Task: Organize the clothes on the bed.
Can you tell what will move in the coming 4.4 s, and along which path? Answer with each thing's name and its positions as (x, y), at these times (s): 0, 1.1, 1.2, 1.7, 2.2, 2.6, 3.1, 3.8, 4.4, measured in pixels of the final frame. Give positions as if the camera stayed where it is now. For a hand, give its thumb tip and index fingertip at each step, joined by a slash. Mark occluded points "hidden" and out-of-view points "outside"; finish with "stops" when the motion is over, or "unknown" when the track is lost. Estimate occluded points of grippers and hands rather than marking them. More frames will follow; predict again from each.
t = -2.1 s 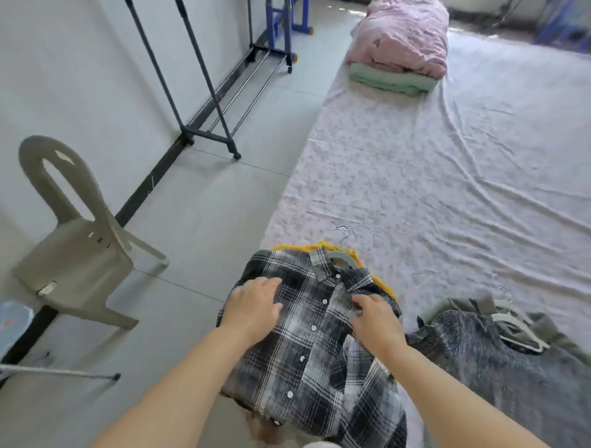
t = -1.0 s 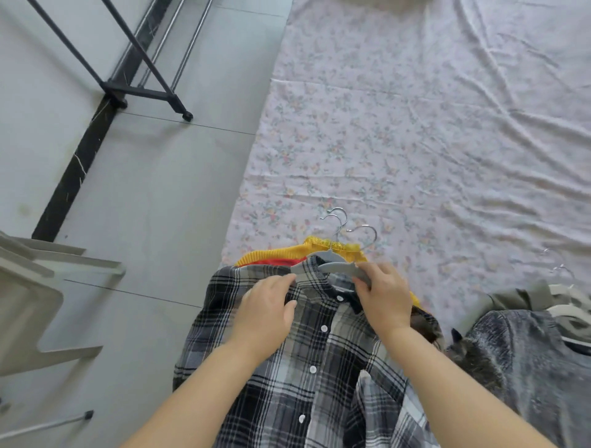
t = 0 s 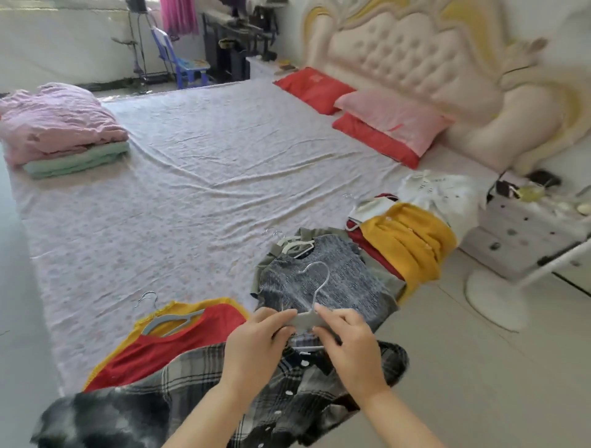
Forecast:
black and white plaid shirt on hanger: (272, 402) outside outside outside (562, 181) (517, 161) (473, 156) (445, 178) (461, 173)
left hand: (291, 330)/(297, 314) (577, 266)/(587, 250) (579, 254)/(589, 238) (574, 197)/(579, 186) (543, 163)/(542, 153) (497, 145)/(497, 135) (446, 145)/(443, 138) (424, 166)/(414, 163) (437, 182)/(423, 180)
right hand: (316, 333)/(314, 305) outside outside outside/(587, 184) (553, 159)/(546, 150) (510, 138)/(502, 132) (453, 139)/(446, 135) (430, 166)/(421, 165) (434, 169)/(420, 166)

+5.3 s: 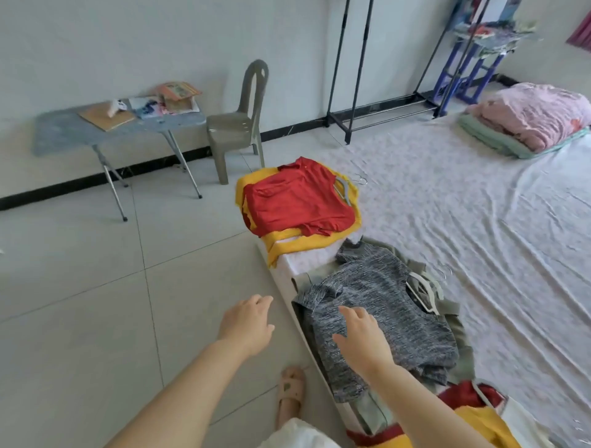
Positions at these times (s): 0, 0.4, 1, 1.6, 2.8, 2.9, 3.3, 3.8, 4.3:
red T-shirt on hanger: (297, 199) (297, 199) (297, 199) (297, 199) (299, 179) (295, 173) (276, 176) (288, 241) (345, 275)
left hand: (274, 317)/(271, 289) (250, 223)/(248, 204) (254, 157)/(262, 147) (302, 157)/(309, 152) (322, 149)/(333, 142) (321, 144)/(333, 139) (300, 147)/(316, 142) (315, 209)/(337, 205) (374, 241)/(400, 236)
right hand: (333, 329)/(340, 299) (295, 241)/(301, 225) (286, 186)/(298, 178) (325, 176)/(335, 177) (325, 163)/(332, 152) (320, 158)/(329, 145) (301, 157)/(313, 143) (322, 237)/(340, 221) (398, 274)/(416, 260)

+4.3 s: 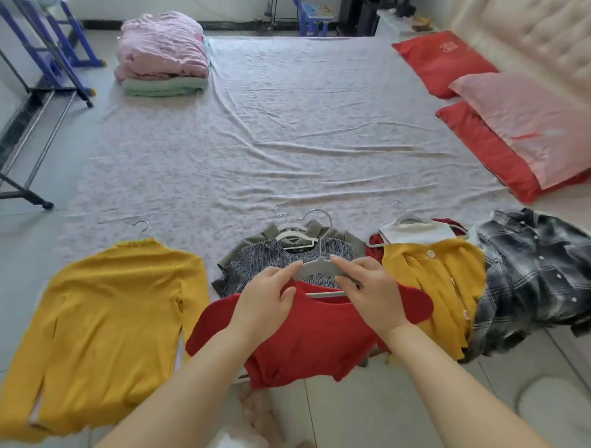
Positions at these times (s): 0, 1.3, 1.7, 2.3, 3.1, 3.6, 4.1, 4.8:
red T-shirt on hanger: (312, 333) (295, 301) (293, 277) stops
yellow ribbed sweater on hanger: (115, 328) (115, 328) (115, 328) (115, 328) (142, 314) (119, 306) (110, 305) (259, 418)
left hand: (292, 283)/(300, 253) (261, 244)/(256, 234) (224, 243)/(219, 234) (88, 270)/(87, 253) (101, 276)/(103, 262) (87, 254)/(80, 237) (73, 275)/(79, 248) (243, 358)/(259, 323)
right hand: (337, 278)/(333, 255) (292, 245)/(289, 237) (269, 240)/(265, 229) (163, 262)/(164, 250) (152, 258)/(161, 240) (138, 257)/(139, 243) (123, 281)/(129, 253) (315, 425)/(321, 393)

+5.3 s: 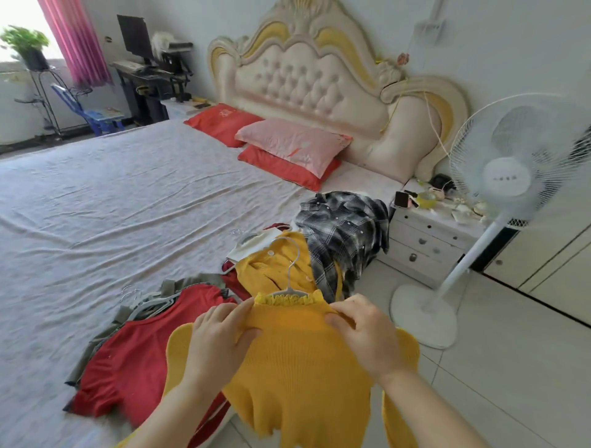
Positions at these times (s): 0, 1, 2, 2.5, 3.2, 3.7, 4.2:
red T-shirt on hanger: (148, 356) (148, 356) (148, 356) (148, 356) (148, 356) (148, 356) (175, 342)
yellow ribbed sweater on hanger: (295, 369) (327, 236) (281, 239) (278, 263) (265, 261) stops
left hand: (255, 338)/(250, 304) (312, 227)/(302, 209) (250, 221)/(241, 211) (246, 242)/(233, 237) (227, 238)/(213, 236) (167, 277)/(151, 273) (125, 317)/(113, 311)
right hand: (324, 314)/(322, 309) (339, 199)/(337, 196) (267, 196)/(266, 194) (262, 230)/(258, 225) (251, 226)/(244, 223) (203, 255)/(197, 252) (153, 296)/(151, 291)

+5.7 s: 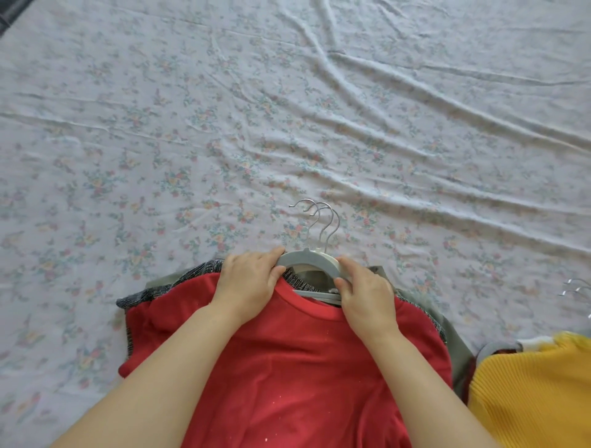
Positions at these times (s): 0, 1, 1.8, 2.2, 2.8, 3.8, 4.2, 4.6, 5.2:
red T-shirt on hanger: (295, 369) hidden hidden outside outside outside outside outside hidden
gray and olive tops on hangers: (411, 305) outside hidden outside (89, 238) (114, 258) (114, 258) (114, 258) hidden

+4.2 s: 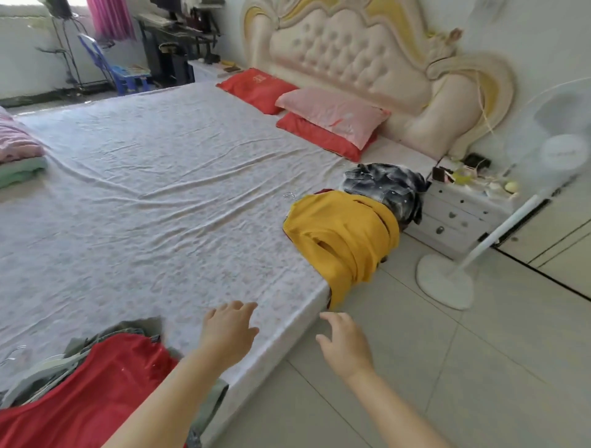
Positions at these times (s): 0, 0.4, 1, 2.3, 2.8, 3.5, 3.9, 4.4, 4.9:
black and white plaid shirt on hanger: (388, 188) (388, 188) (388, 188) (388, 188) (388, 188) (370, 186) (372, 182) (379, 177) (398, 144)
white shirts on hangers: hidden hidden (390, 171) (390, 171) (390, 171) (387, 171) (387, 169) (391, 162) (403, 136)
left hand: (260, 319)/(257, 293) (370, 277)/(365, 258) (404, 204)/(400, 194) (372, 156)/(363, 154) (348, 174)/(339, 173) (347, 181)/(337, 180) (347, 181)/(338, 179) (353, 173)/(347, 170) (374, 147)/(370, 142)
right hand: (317, 329)/(320, 307) (420, 291)/(419, 274) (446, 215)/(446, 207) (387, 152)/(382, 150) (351, 165)/(354, 165) (341, 172)/(343, 168) (345, 166)/(345, 164) (358, 155)/(357, 152) (383, 124)/(381, 117)

